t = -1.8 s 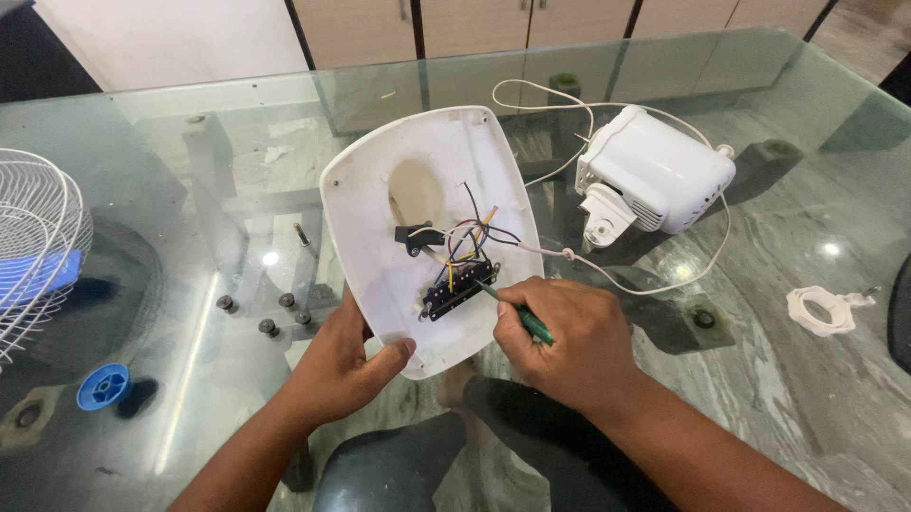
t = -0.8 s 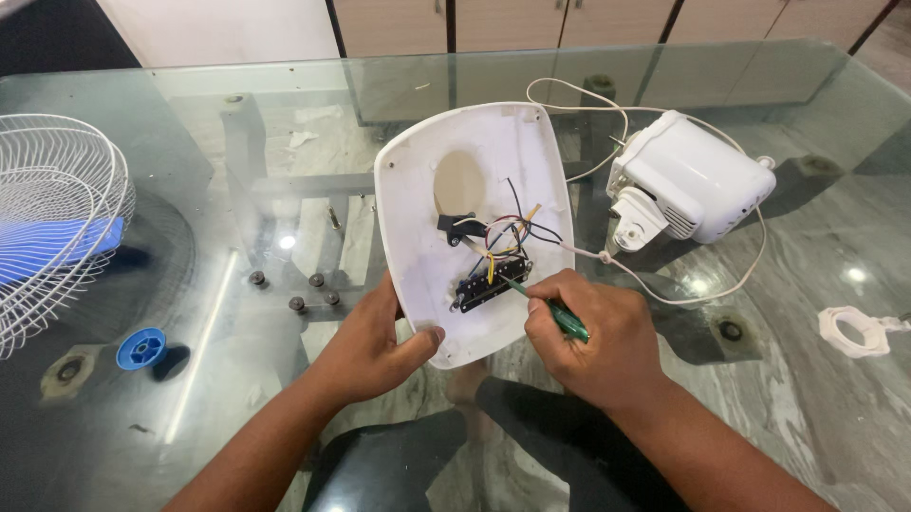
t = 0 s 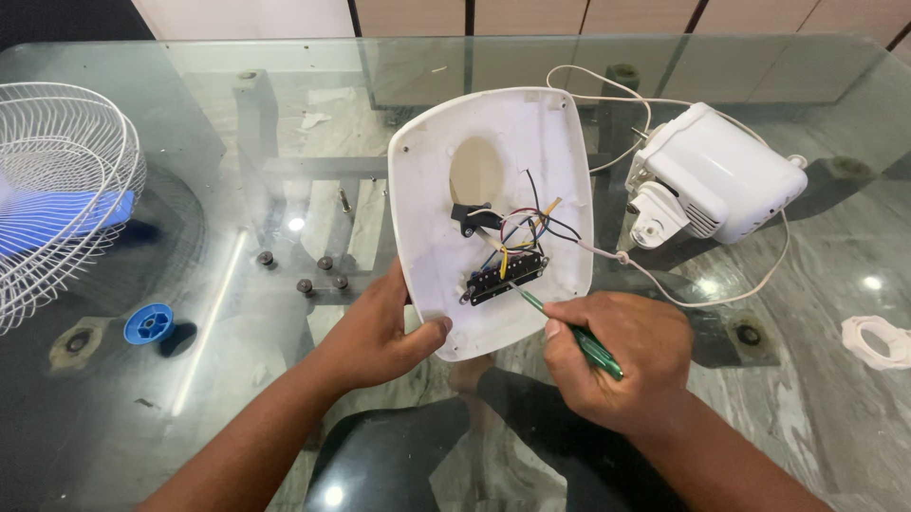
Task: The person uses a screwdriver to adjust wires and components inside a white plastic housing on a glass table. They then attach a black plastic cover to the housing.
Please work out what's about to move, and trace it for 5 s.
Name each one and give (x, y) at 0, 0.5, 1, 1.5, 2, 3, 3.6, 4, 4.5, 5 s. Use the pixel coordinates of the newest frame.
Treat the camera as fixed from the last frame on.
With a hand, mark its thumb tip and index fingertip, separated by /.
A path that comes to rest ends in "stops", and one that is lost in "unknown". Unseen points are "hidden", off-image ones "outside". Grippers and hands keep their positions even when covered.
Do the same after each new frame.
white plastic fan base housing: (491, 220) (488, 213) (481, 205) (461, 198) (465, 197) (478, 204) (478, 204) (478, 204) (465, 212) (464, 206)
green screwdriver: (567, 329) (540, 312) (522, 358) (619, 348) (638, 337) (653, 345) (650, 342) (627, 325) (508, 219) (499, 213)
small black capacitor box: (475, 218) (472, 211) (460, 199) (440, 195) (445, 193) (452, 195) (452, 195) (452, 195) (452, 195) (445, 197)
left hand: (439, 325)/(439, 257) (440, 317)/(441, 260) (425, 288)/(393, 215) (405, 270)/(369, 205) (411, 275)/(378, 212) (384, 244)/(363, 204) (392, 243)/(367, 203) (399, 243)/(353, 188) (427, 245)/(413, 190) (420, 200)/(445, 156)
right hand: (555, 319)/(556, 310) (526, 309)/(527, 295) (551, 372)/(526, 336) (636, 353)/(623, 334) (658, 350)/(652, 333) (635, 246)/(666, 281) (638, 325)/(672, 318) (644, 341)/(652, 327) (493, 226)/(515, 202) (499, 238)/(485, 205)

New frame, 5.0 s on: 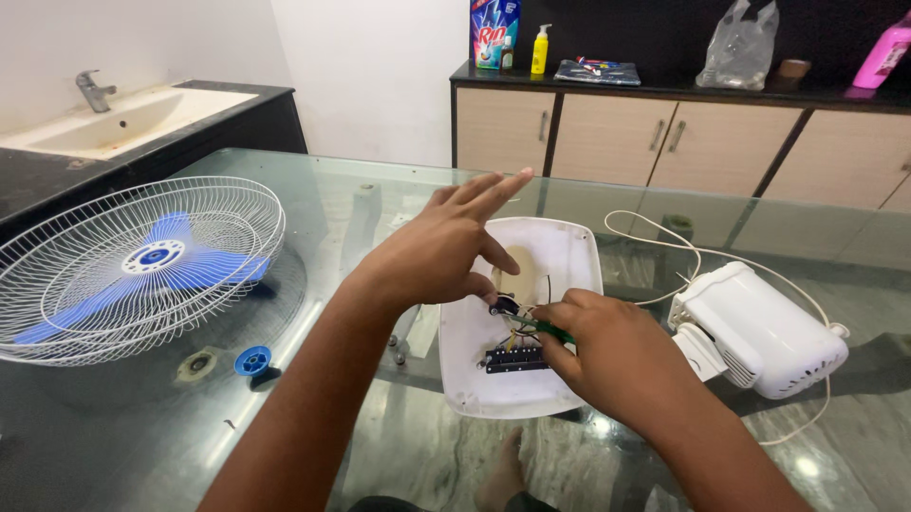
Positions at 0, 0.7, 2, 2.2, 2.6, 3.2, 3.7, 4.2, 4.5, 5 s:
white plastic fan base housing: (518, 316) (543, 309) (550, 314) stops
green screwdriver: (544, 327) (558, 319) (562, 325) stops
small black capacitor box: (504, 306) (525, 303) (534, 307) (532, 306) (534, 303) (537, 306) stops
left hand: (484, 305)/(509, 276) (505, 315)/(511, 281) (523, 315)/(534, 295) (523, 315)/(531, 297) (521, 314)/(531, 294) stops
right hand: (542, 347)/(535, 318) (557, 325)/(564, 322) (568, 322)/(575, 319) (569, 324)/(579, 327) (568, 319)/(581, 324) stops

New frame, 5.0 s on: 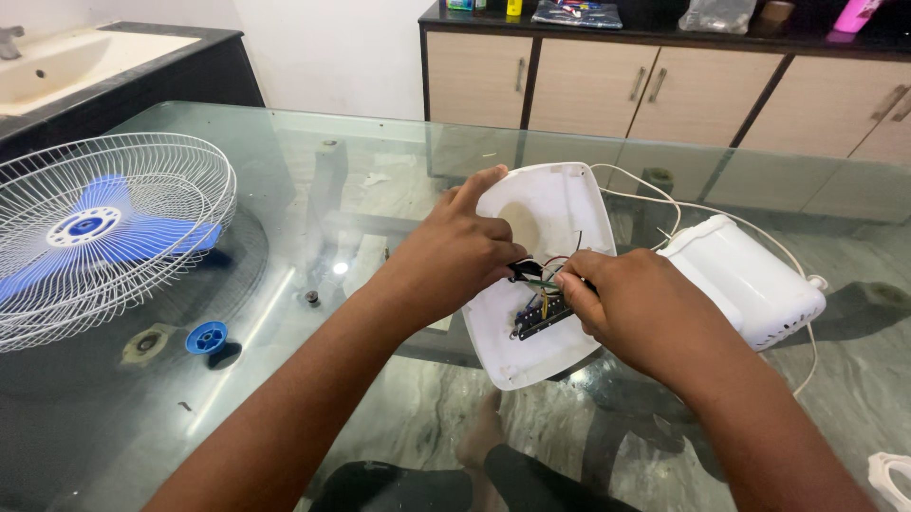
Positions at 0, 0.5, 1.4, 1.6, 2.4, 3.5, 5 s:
right hand: (553, 279)/(567, 280) (538, 290)/(552, 291) (525, 305)/(550, 288) (538, 305)/(549, 292) (534, 303)/(549, 279) (552, 308)/(543, 275) (541, 298)/(545, 272)

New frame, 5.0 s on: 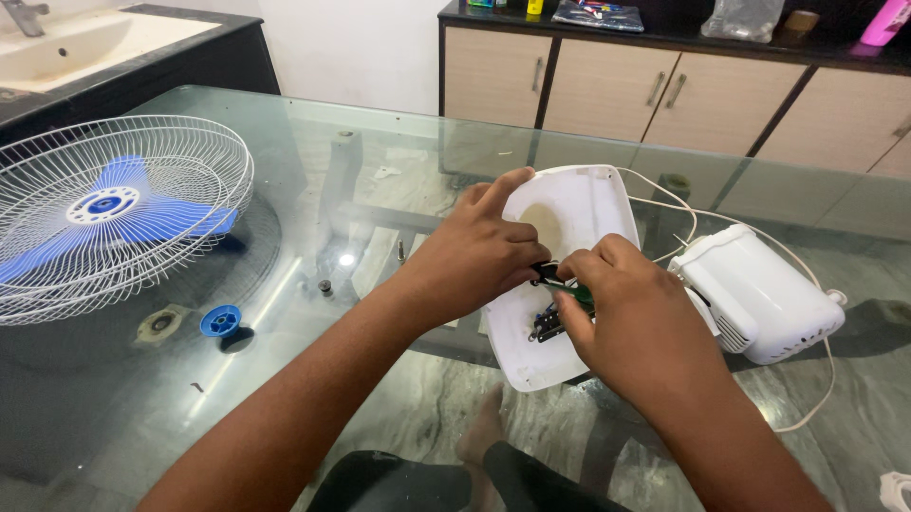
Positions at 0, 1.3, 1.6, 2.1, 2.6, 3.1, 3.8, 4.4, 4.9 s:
green screwdriver: (574, 292) (572, 291) (574, 294) (582, 294) (581, 291) (569, 287) (624, 277) (584, 234) (580, 270)
right hand: (563, 301)/(568, 275) (556, 304)/(569, 275) (560, 305)/(565, 277) (565, 297)/(578, 290) (567, 303)/(575, 283) (571, 285)/(585, 287) (609, 281)/(620, 263) (596, 266)/(556, 239) (553, 290)/(553, 272)

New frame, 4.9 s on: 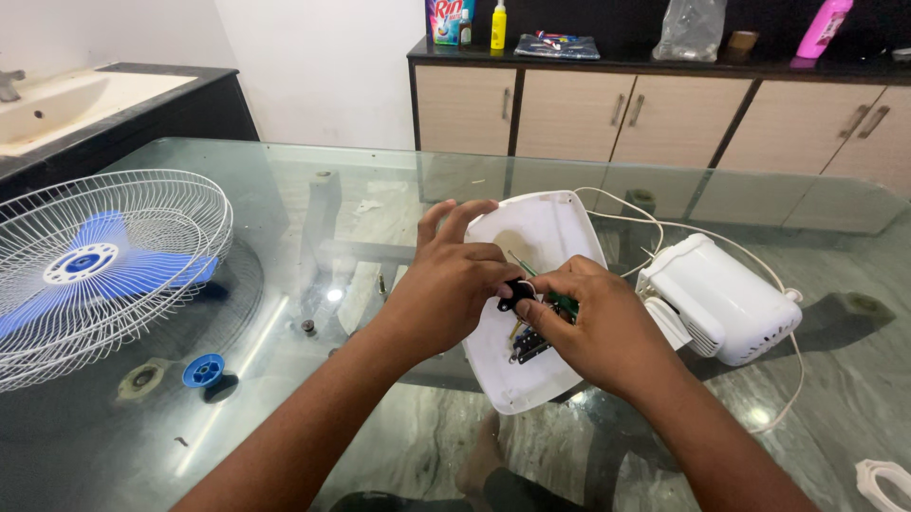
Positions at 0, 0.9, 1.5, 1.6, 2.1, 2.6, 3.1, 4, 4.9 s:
green screwdriver: (547, 292) (572, 267) (571, 264) (572, 267) (558, 267) (568, 307) (553, 292) (560, 271) (569, 261)
small black capacitor box: (517, 293) (538, 263) (541, 258) (541, 263) (541, 275) (545, 296) (530, 282) (538, 269) (539, 268)
left hand: (496, 289)/(516, 283) (522, 275)/(522, 256) (525, 274)/(521, 259) (524, 273)/(520, 257) (521, 277)/(533, 268) (524, 291)/(542, 280) (519, 274)/(517, 265) (520, 270)/(515, 254) (519, 274)/(528, 253)
right hand: (522, 312)/(522, 295) (539, 280)/(555, 271) (538, 279)/(556, 276) (537, 277)/(557, 277) (553, 262)/(541, 282) (558, 263)/(544, 313) (548, 266)/(527, 277) (529, 282)/(529, 265) (527, 291)/(544, 252)

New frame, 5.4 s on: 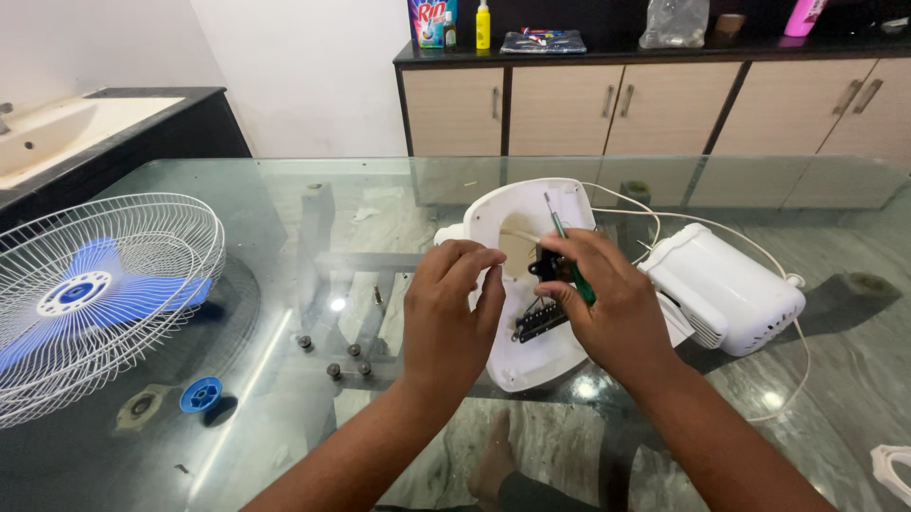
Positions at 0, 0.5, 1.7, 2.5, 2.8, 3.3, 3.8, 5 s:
white plastic fan base housing: (531, 282) (529, 248) (535, 330) stops
green screwdriver: (569, 253) (569, 260) (523, 304) (528, 311) (535, 315) (549, 305) (554, 310) (546, 324)
small black capacitor box: (549, 265) (553, 272) (511, 324) (515, 331) (519, 332) (531, 320) (530, 319) (521, 335)
left hand: (496, 273)/(498, 259) (500, 292)/(502, 279) (471, 358)/(476, 354) (475, 365)/(480, 357) (468, 372)/(471, 353) (499, 368)/(503, 347) (497, 353)/(512, 325) (505, 352)/(500, 328)
right hand: (535, 291)/(547, 239) (539, 297)/(552, 250) (511, 350)/(506, 302) (514, 354)/(513, 308) (512, 356)/(518, 307) (521, 339)/(533, 298) (517, 345)/(539, 301) (508, 362)/(526, 316)

